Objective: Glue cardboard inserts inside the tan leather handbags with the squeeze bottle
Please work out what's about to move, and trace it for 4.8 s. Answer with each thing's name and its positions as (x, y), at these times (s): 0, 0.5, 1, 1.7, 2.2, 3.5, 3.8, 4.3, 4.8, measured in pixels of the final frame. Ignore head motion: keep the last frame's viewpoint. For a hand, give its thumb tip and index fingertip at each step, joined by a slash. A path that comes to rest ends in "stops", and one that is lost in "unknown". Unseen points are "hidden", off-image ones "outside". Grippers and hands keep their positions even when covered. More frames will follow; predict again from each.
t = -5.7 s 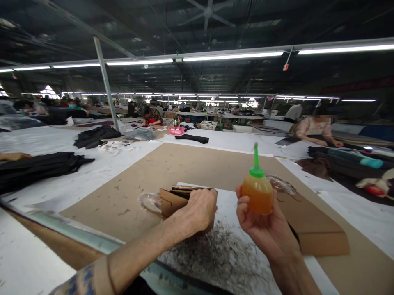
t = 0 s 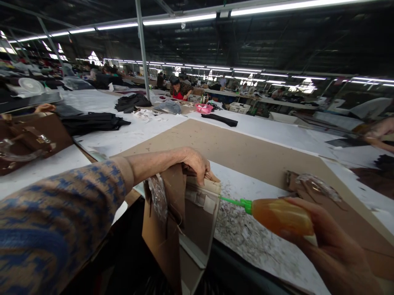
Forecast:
squeeze bottle of amber glue with green nozzle: (277, 216) (268, 226) (258, 246) (253, 256) (257, 213) (238, 213) (238, 217) (234, 225) (222, 245)
tan leather handbag with plastic-wrapped handles: (180, 225) (179, 224) (179, 220) (178, 216) (188, 176) (177, 205) stops
left hand: (201, 186)/(213, 185) (200, 187)/(208, 186) (199, 187)/(204, 187) (198, 183)/(203, 182) (205, 164)/(206, 165) (196, 189)/(199, 187) (196, 189)/(200, 187) (196, 190)/(198, 188) (198, 188)/(198, 187)
right hand: (286, 230)/(287, 204) (276, 237)/(276, 212) (271, 263)/(264, 233) (262, 269)/(259, 236) (261, 216)/(263, 204) (240, 212)/(243, 205) (242, 216)/(242, 209) (237, 223)/(238, 216) (225, 242)/(228, 232)

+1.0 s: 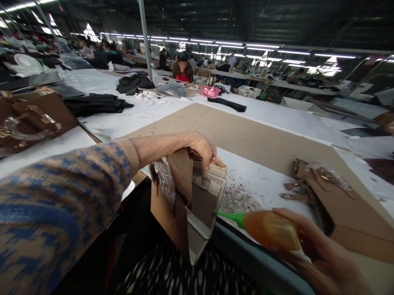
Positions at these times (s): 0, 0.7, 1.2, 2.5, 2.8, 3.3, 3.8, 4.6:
squeeze bottle of amber glue with green nozzle: (267, 229) (259, 236) (265, 198) (244, 197) (244, 200) (239, 207) (227, 225) (224, 239)
tan leather handbag with plastic-wrapped handles: (186, 201) (186, 197) (195, 159) (183, 187) stops
left hand: (207, 171)/(211, 171) (207, 166)/(211, 166) (214, 148)/(215, 149) (203, 173)/(206, 170) (203, 173)/(207, 171) (203, 174)/(205, 172) (206, 172)/(205, 171) (206, 171)/(205, 171)
right hand: (280, 244)/(274, 217) (268, 248)/(266, 219) (271, 201)/(272, 190) (247, 196)/(250, 190) (249, 199)/(249, 194) (244, 206)/(244, 199) (231, 222)/(233, 213) (229, 236)/(231, 225)

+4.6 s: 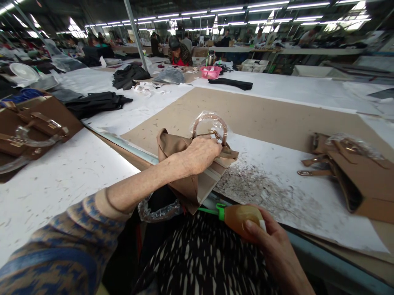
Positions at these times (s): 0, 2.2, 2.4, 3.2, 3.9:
squeeze bottle of amber glue with green nozzle: (241, 220) hidden outside (382, 170) (300, 119)
tan leather handbag with plastic-wrapped handles: (194, 174) (217, 157) (224, 153) (233, 161) (239, 167)
left hand: (216, 155)/(215, 156) (234, 209)/(248, 200) (258, 198)/(248, 199) unknown

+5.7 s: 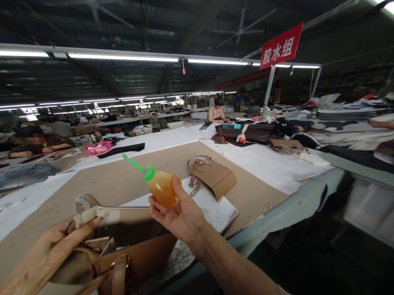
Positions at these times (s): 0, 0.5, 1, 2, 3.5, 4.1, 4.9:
squeeze bottle of amber glue with green nozzle: (161, 186) (167, 197) (167, 205) (166, 221) (164, 238) (170, 264) (158, 225)
right hand: (173, 178)/(162, 184) (178, 187)/(171, 190) unknown

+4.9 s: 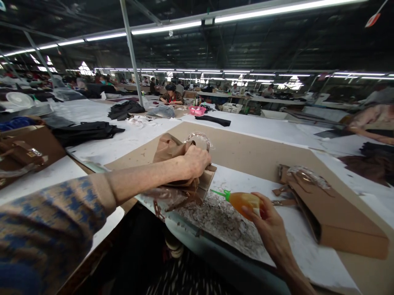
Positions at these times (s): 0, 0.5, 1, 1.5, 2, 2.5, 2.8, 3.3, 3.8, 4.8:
squeeze bottle of amber glue with green nozzle: (243, 203) (230, 192) (230, 197) (233, 204) (234, 206) (232, 210) (231, 214) (231, 224) (232, 225) (229, 213)
tan leather handbag with plastic-wrapped handles: (178, 194) (179, 181) (175, 188) (174, 194) stops
right hand: (246, 205)/(251, 194) (230, 194)/(235, 185) (232, 197)/(236, 189) (236, 202)/(237, 197) (237, 204)/(237, 199) (236, 208)/(234, 202) (236, 212)/(233, 206) (236, 222)/(233, 212) (238, 222)/(234, 214) (230, 216)/(235, 205)

